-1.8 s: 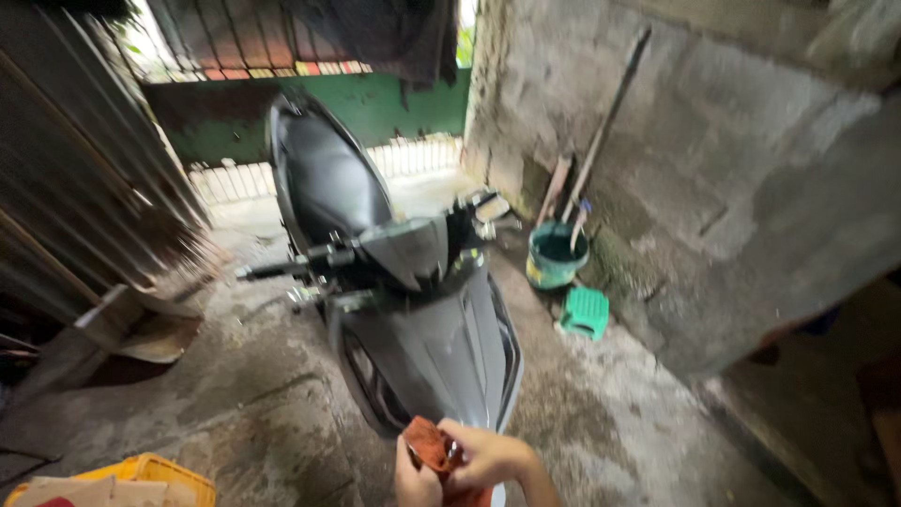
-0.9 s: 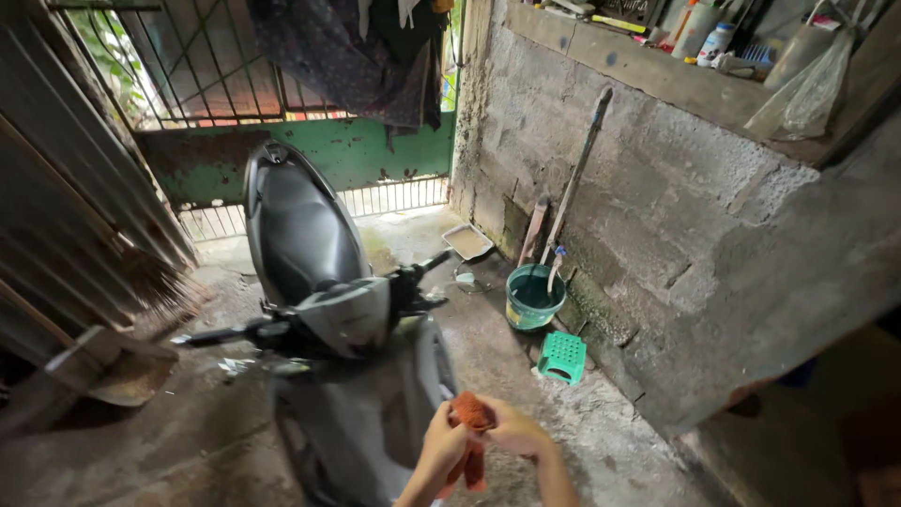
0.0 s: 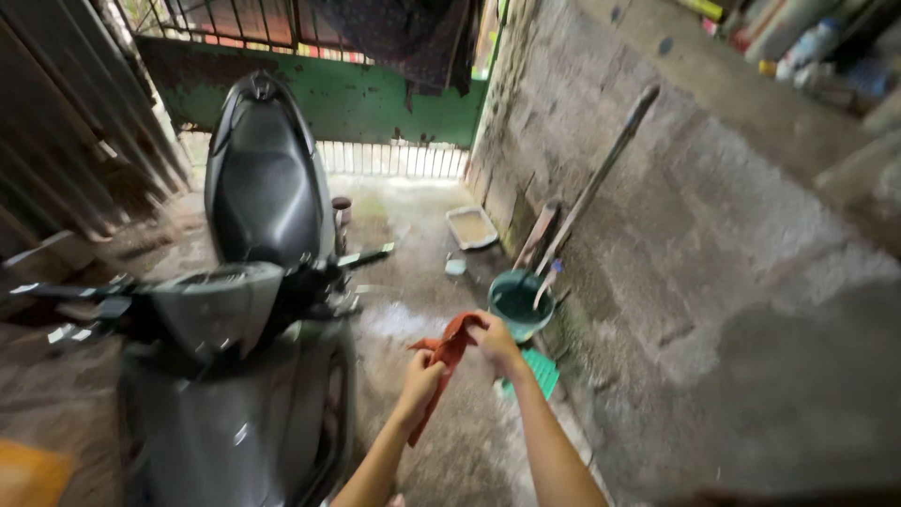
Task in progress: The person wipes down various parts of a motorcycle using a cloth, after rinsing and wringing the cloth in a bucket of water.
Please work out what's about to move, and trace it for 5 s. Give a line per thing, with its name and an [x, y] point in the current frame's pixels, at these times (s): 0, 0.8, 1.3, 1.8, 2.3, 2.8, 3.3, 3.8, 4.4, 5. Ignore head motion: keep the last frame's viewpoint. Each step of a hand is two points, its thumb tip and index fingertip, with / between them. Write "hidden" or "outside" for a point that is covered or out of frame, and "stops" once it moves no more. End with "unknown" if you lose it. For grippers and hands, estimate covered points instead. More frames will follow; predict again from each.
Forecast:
orange cloth: [445, 359] [448, 194] [396, 148] [372, 112] [354, 103] [343, 100] [339, 151] [340, 170] [341, 164] [383, 121]
pink plastic water dipper: [341, 210] [341, 210] [341, 210] [341, 210] [341, 210] [341, 210] [341, 210] [338, 204] [344, 195] [375, 136]
left hand: [443, 368]/[441, 362] [437, 208]/[429, 209] [376, 169]/[369, 170] [353, 117]/[347, 119] [343, 96]/[337, 100] [340, 94]/[335, 93] [333, 153]/[333, 159] [345, 196]/[327, 201] [349, 191]/[349, 195] [371, 132]/[368, 136]
right hand: [468, 323]/[459, 320] [447, 141]/[442, 142] [405, 104]/[402, 115] [383, 81]/[381, 90] [356, 89]/[349, 87] [346, 101]/[341, 103] [341, 144]/[341, 146] [342, 167]/[343, 168] [344, 166]/[347, 167] [370, 132]/[368, 132]

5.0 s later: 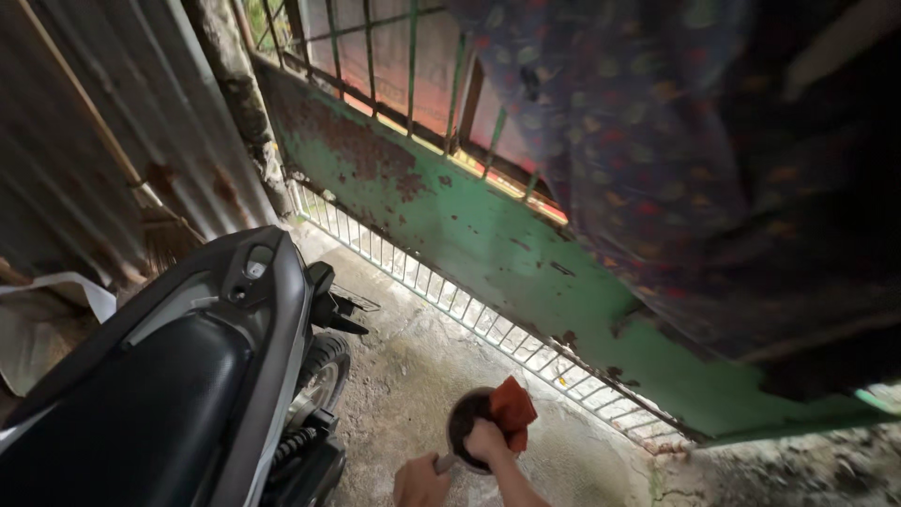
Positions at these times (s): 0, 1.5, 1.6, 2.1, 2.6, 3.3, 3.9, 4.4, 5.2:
orange cloth: [511, 413] outside outside outside outside outside outside outside outside
pink plastic water dipper: [477, 428] outside outside outside outside outside outside outside outside
left hand: [443, 471]/[439, 465] outside outside outside outside outside outside outside outside
right hand: [465, 427]/[468, 415] outside outside outside outside outside outside outside outside

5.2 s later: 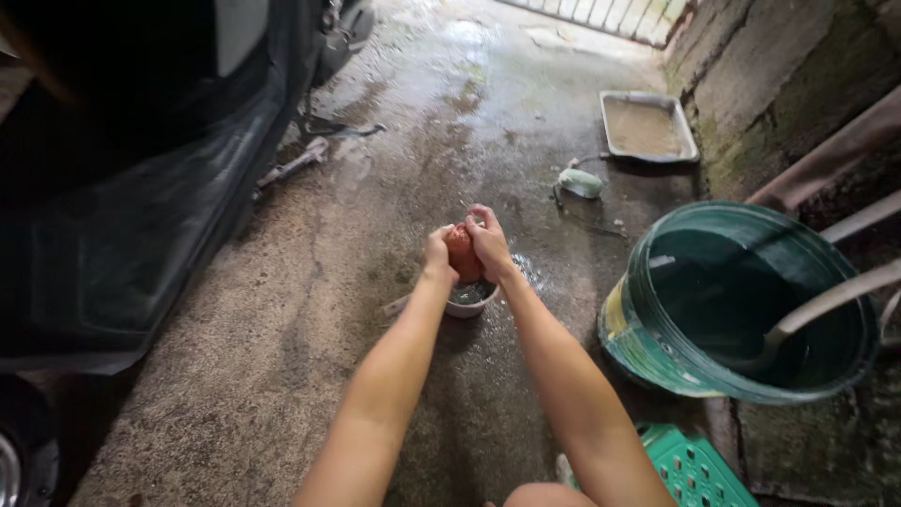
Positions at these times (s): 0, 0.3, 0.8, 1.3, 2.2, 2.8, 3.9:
orange cloth: [462, 253] [457, 251] [468, 262] [468, 260] [497, 218] [546, 169] [531, 221]
pink plastic water dipper: [469, 290] [469, 290] [469, 290] [469, 290] [467, 268] [496, 242] [733, 286]
left hand: [449, 221]/[458, 221] [444, 222]/[447, 227] [469, 246]/[464, 247] [458, 266]/[459, 256] [444, 287]/[439, 271] [447, 255]/[450, 265] [678, 285]/[671, 284]
right hand: [467, 219]/[471, 210] [444, 278]/[457, 222] [460, 272]/[461, 261] [463, 271]/[467, 259] [482, 240]/[503, 215] [520, 183]/[552, 163] [515, 244]/[534, 220]

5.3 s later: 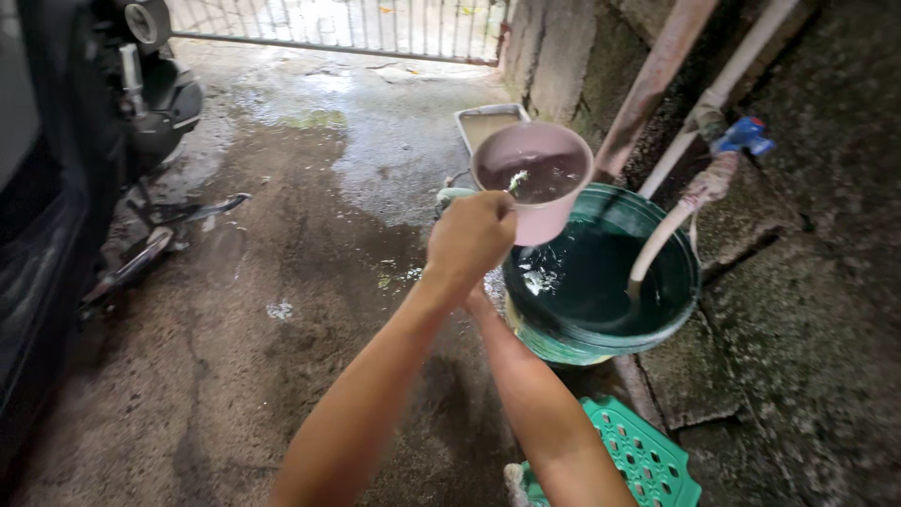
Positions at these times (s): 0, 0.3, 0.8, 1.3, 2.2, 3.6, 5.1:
orange cloth: hidden [470, 255] [352, 270] [365, 333] [361, 332] [369, 341] [357, 302]
pink plastic water dipper: [532, 180] [396, 204] [325, 315] [295, 347] stops
left hand: [513, 215]/[515, 212] [411, 236]/[414, 228] [354, 339]/[353, 339] [359, 365]/[352, 361] [349, 315]/[350, 304] [368, 330]/[370, 311] [345, 290]/[364, 281]
right hand: [436, 259]/[458, 245] [478, 242]/[487, 242] [351, 285]/[358, 286] [367, 348]/[369, 334] [358, 301]/[369, 292] [370, 340]/[372, 329] [359, 261]/[363, 274]

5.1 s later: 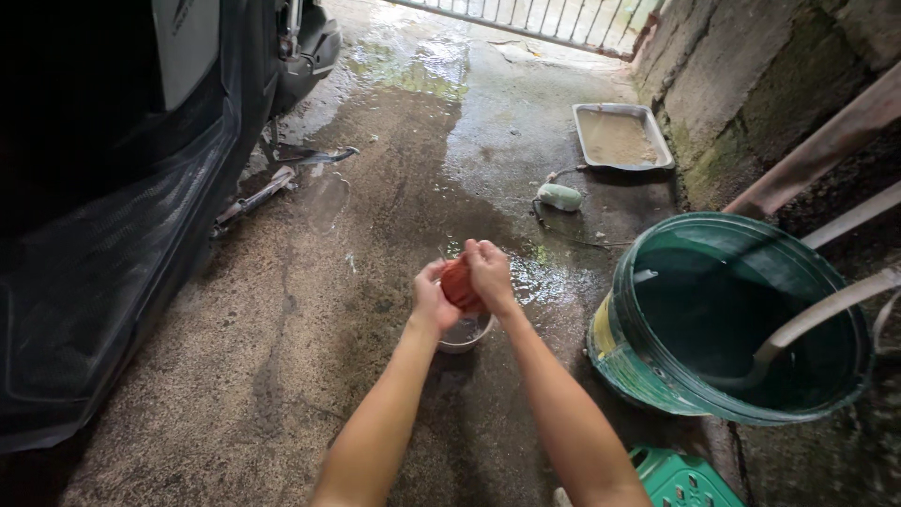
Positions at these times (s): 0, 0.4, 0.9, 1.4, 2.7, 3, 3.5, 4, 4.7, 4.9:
orange cloth: [459, 283] [456, 270] [464, 294] [469, 299] [529, 235] [563, 227] [517, 230] [543, 244] [544, 254] [544, 255]
pink plastic water dipper: [462, 327] [462, 327] [462, 327] [462, 327] [489, 280] [500, 269] [738, 204] [761, 299] [752, 263] [790, 236]
left hand: [452, 269]/[468, 264] [442, 243]/[441, 248] [467, 283]/[464, 280] [465, 306]/[462, 296] [462, 275]/[463, 283] [455, 263]/[462, 276] [629, 249]/[632, 239] [696, 274]/[687, 282] [706, 278]/[703, 280] [721, 263]/[719, 265]
right hand: [471, 243]/[470, 256] [449, 283]/[456, 247] [459, 302]/[461, 293] [468, 297]/[472, 288] [508, 252]/[531, 234] [534, 240]/[568, 224] [518, 258]/[531, 243] [535, 251]/[546, 253] [538, 252]/[543, 246] [536, 259]/[535, 256]

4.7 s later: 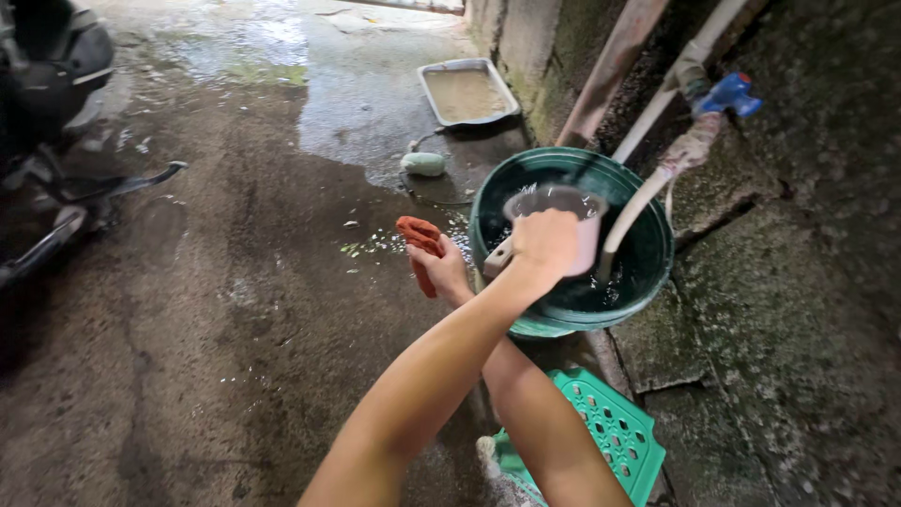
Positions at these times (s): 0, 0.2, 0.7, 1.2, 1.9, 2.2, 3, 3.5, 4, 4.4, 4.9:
orange cloth: [420, 246] [425, 246] [457, 245] [313, 336] [329, 323] [323, 295] [334, 345] [339, 319] [311, 310] [310, 301] [330, 305]
pink plastic water dipper: [556, 230] [558, 205] [337, 253] [295, 342] [262, 373] stops
left hand: [561, 235]/[561, 237] [559, 224]/[560, 225] [370, 276]/[378, 263] [326, 379]/[325, 369] [321, 326]/[319, 300] [327, 314]/[321, 295] [328, 327]/[335, 317] [319, 335]/[302, 314] [280, 320]/[276, 292] [290, 298]/[299, 276] [314, 276]/[317, 272]
right hand: [412, 247]/[418, 238] [417, 251]/[417, 249] [455, 240]/[462, 230] [326, 336]/[324, 330] [322, 306]/[322, 301] [315, 271]/[331, 265] [315, 324]/[319, 318] [317, 293]/[318, 297] [327, 275]/[328, 291] [323, 260]/[313, 274] [320, 286]/[327, 258]

